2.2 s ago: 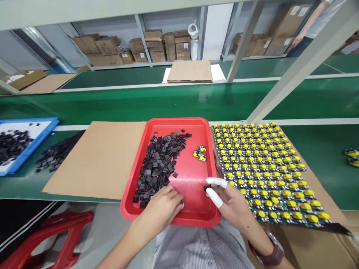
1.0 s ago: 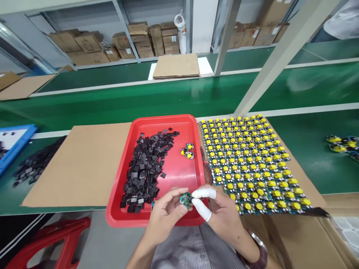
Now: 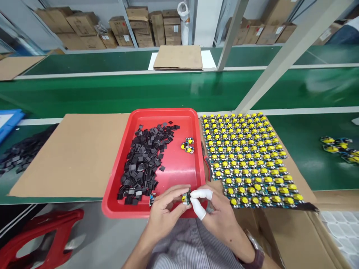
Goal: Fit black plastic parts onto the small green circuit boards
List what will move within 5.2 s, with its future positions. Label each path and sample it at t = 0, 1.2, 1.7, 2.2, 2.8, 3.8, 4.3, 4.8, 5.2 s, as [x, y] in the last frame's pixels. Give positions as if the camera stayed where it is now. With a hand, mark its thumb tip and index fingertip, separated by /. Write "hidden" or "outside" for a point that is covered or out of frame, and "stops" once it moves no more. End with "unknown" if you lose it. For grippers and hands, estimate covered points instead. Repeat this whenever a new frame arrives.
green circuit board with yellow disc: [186, 199] [185, 195] [186, 197] [183, 191] [181, 193] [186, 155] stops
green circuit board with yellow disc: [152, 198] [152, 198] [152, 198] [152, 198] [152, 198] [152, 198] [152, 203] [168, 199] [171, 194]
small black plastic part: [189, 196] [187, 196] [187, 197] [184, 190] [181, 193] hidden hidden hidden hidden
small black plastic part: [162, 168] [162, 168] [162, 168] [162, 168] [162, 168] [162, 168] [166, 176] [173, 188] [180, 186]
left hand: [189, 203]/[190, 190] [186, 201]/[187, 187] [187, 203]/[189, 189] [182, 198]/[180, 183] [180, 201]/[180, 186] [150, 189]/[151, 185] [150, 209]/[155, 198] [173, 186]/[176, 194] [178, 188]/[181, 197]
right hand: [195, 198]/[190, 197] [194, 197]/[189, 200] [193, 198]/[187, 199] [189, 203]/[186, 189] [186, 206]/[180, 193] [176, 188]/[170, 184] [169, 175]/[168, 178] [185, 194]/[174, 184] [185, 188]/[179, 188]

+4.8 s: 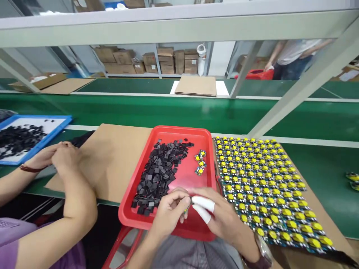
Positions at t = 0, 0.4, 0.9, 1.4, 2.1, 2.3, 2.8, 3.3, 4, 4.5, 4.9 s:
green circuit board with yellow disc: [185, 211] [187, 206] [191, 200] [192, 203] [193, 207] [196, 209] [195, 206] [195, 208] [197, 211] [196, 211] [196, 206]
small black plastic part: [191, 200] [196, 200] [212, 193] [204, 207] [201, 209] [201, 205] [200, 204] [199, 206] [200, 208] [199, 210] [200, 206]
left hand: [191, 198]/[192, 207] [195, 202]/[197, 211] [193, 208]/[189, 187] [195, 209]/[192, 193] [200, 215]/[195, 198] [200, 217]/[197, 200] [196, 215]/[196, 201] [196, 216]/[197, 202] [199, 217]/[199, 204] [198, 218]/[200, 206] [197, 213]/[196, 200]
right hand: [201, 208]/[193, 196] [201, 202]/[197, 201] [216, 200]/[214, 191] [207, 208]/[207, 200] [206, 208]/[204, 203] [207, 206]/[206, 202] [207, 206]/[202, 204] [205, 209]/[200, 210] [206, 211]/[202, 212] [206, 213]/[200, 211] [205, 214]/[204, 204]

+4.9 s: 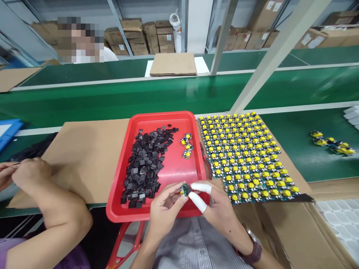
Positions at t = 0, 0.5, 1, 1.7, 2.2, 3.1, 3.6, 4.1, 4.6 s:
green circuit board with yellow disc: [187, 154] [187, 154] [187, 154] [187, 154] [178, 153] hidden hidden hidden hidden
green circuit board with yellow disc: [185, 190] [183, 191] [180, 191] [171, 165] [166, 163] hidden hidden hidden hidden
bunch of small circuit boards: [187, 141] [187, 141] [187, 141] [187, 141] [181, 148] [208, 128] [297, 118] [296, 121] [295, 123]
left hand: [186, 197]/[183, 185] [184, 198]/[181, 185] [183, 197]/[178, 184] [171, 165]/[171, 157] [167, 160]/[167, 157] unknown
right hand: [193, 196]/[190, 187] [191, 200]/[185, 188] [190, 200]/[178, 186] [188, 162]/[180, 137] [181, 157]/[175, 151] [210, 116]/[206, 116] [299, 110]/[301, 108] [279, 113]/[275, 108] [161, 173]/[163, 170]

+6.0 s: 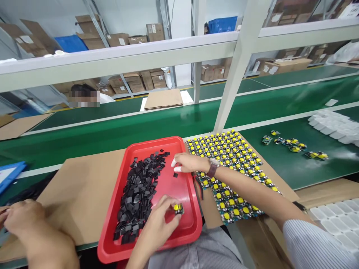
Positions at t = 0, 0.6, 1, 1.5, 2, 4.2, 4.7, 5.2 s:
strip of circuit boards with yellow discs: hidden [207, 180] [207, 178] [200, 162] [202, 167] [165, 206] [164, 210] [163, 215]
left hand: [179, 215]/[184, 209] [188, 209]/[191, 199] [188, 209]/[190, 197] unknown
right hand: [177, 170]/[174, 168] [210, 182]/[210, 181] [209, 185]/[207, 180] [200, 170]/[204, 170] [204, 169]/[200, 165] [166, 219]/[165, 203] unknown

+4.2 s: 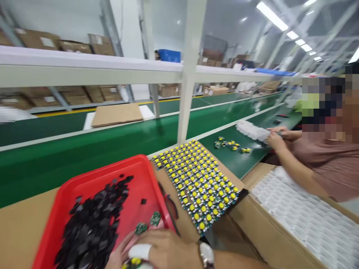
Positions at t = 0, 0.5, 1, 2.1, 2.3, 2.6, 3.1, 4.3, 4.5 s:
strip of circuit boards with yellow discs: [134, 263] outside outside hidden hidden hidden hidden hidden hidden
small black plastic part: [144, 202] [144, 202] [144, 202] [144, 202] [142, 211] [134, 232] [150, 237] [150, 251] [150, 252]
green circuit board with yellow disc: hidden hidden hidden [149, 247] [139, 250] [130, 260] [146, 247] [150, 253] [152, 255]

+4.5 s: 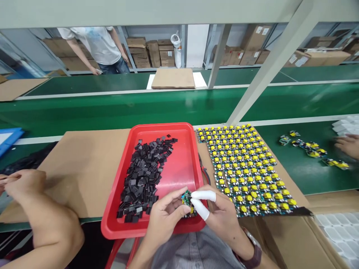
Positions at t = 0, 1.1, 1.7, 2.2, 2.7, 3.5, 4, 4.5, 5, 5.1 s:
green circuit board with yellow disc: [187, 198] [185, 201] [184, 203] [182, 198] [187, 152] [186, 149] stops
small black plastic part: hidden hidden hidden hidden hidden hidden hidden [168, 157] [183, 192] [186, 193]
green circuit board with yellow disc: hidden hidden hidden hidden [173, 215] hidden hidden hidden [176, 205] [176, 204]
left hand: [189, 206]/[186, 189] [191, 208]/[188, 191] [183, 206]/[186, 193] [183, 204]/[186, 189] [191, 156]/[190, 154] [185, 200]/[188, 198] [179, 207]/[183, 197] [172, 207]/[172, 197] [178, 196]/[181, 196] [182, 199]/[184, 198]
right hand: [195, 201]/[191, 199] [193, 203]/[186, 202] [191, 211]/[188, 197] [191, 209]/[186, 196] [222, 192]/[221, 177] [221, 179]/[221, 178] [185, 173]/[181, 168] [165, 162]/[166, 163] [187, 191]/[182, 189] [190, 191]/[185, 188]

